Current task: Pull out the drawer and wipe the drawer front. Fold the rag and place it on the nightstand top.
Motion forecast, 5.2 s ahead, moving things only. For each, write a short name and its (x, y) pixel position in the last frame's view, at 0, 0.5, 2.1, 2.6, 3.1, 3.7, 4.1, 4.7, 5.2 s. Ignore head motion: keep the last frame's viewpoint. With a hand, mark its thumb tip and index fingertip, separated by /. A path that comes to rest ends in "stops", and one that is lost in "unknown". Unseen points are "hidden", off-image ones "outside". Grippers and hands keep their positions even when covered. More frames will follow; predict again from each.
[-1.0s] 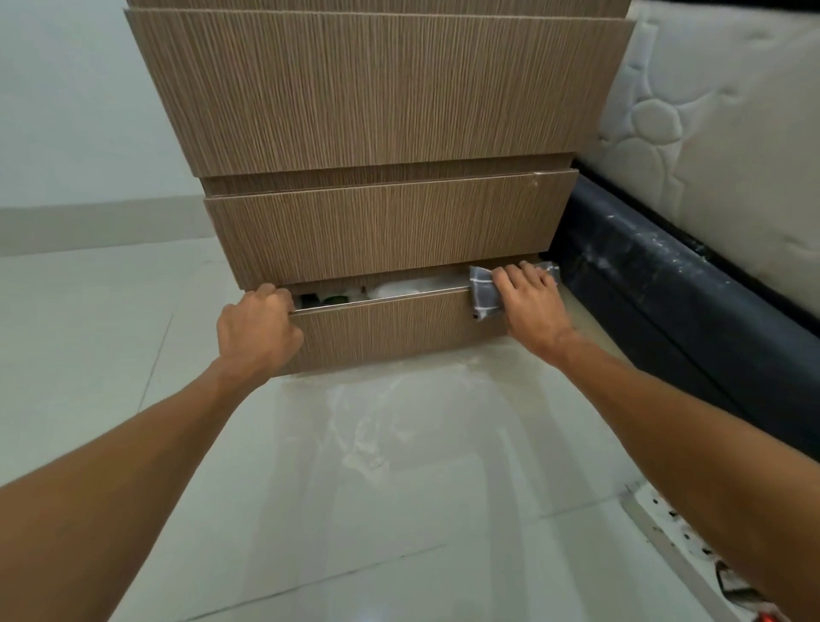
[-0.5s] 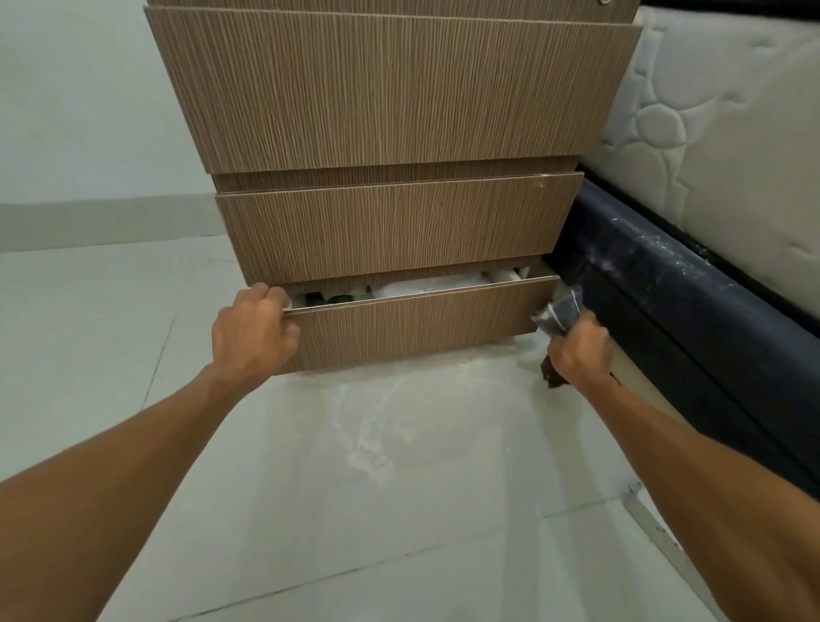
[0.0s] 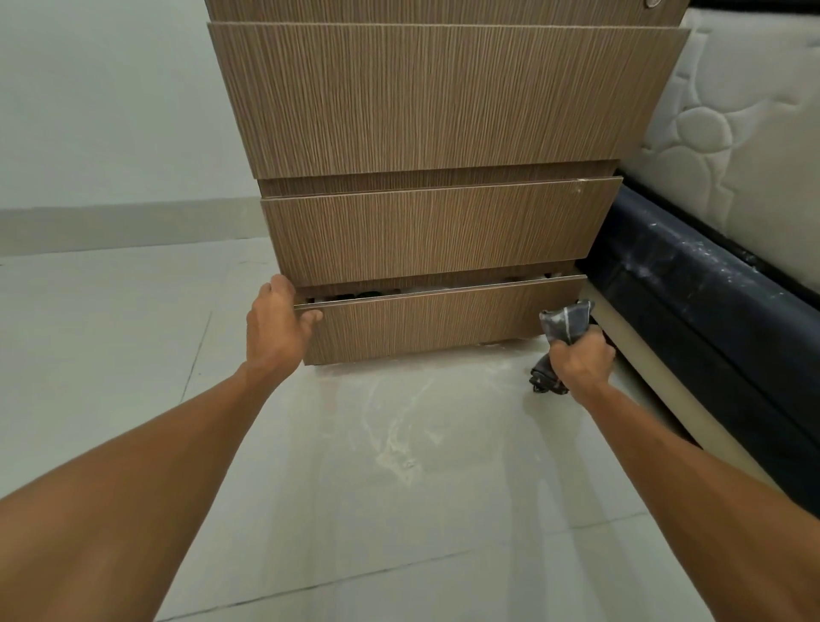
gray plaid rag: (561, 336) (577, 316) (306, 348) (522, 355) (457, 337) (304, 380) (229, 369) hidden outside
left hand: (315, 310)/(294, 295) (317, 304)/(286, 281) (288, 294)/(283, 286) (307, 306)/(296, 309) (306, 307)/(296, 310) (282, 319)/(283, 322) (160, 326)/(171, 379) unknown
right hand: (552, 343)/(572, 338) (565, 321)/(588, 307) (327, 329)/(309, 329) (557, 331)/(522, 328) (484, 316)/(473, 317) (325, 364)/(313, 356) (280, 312)/(239, 332) unknown

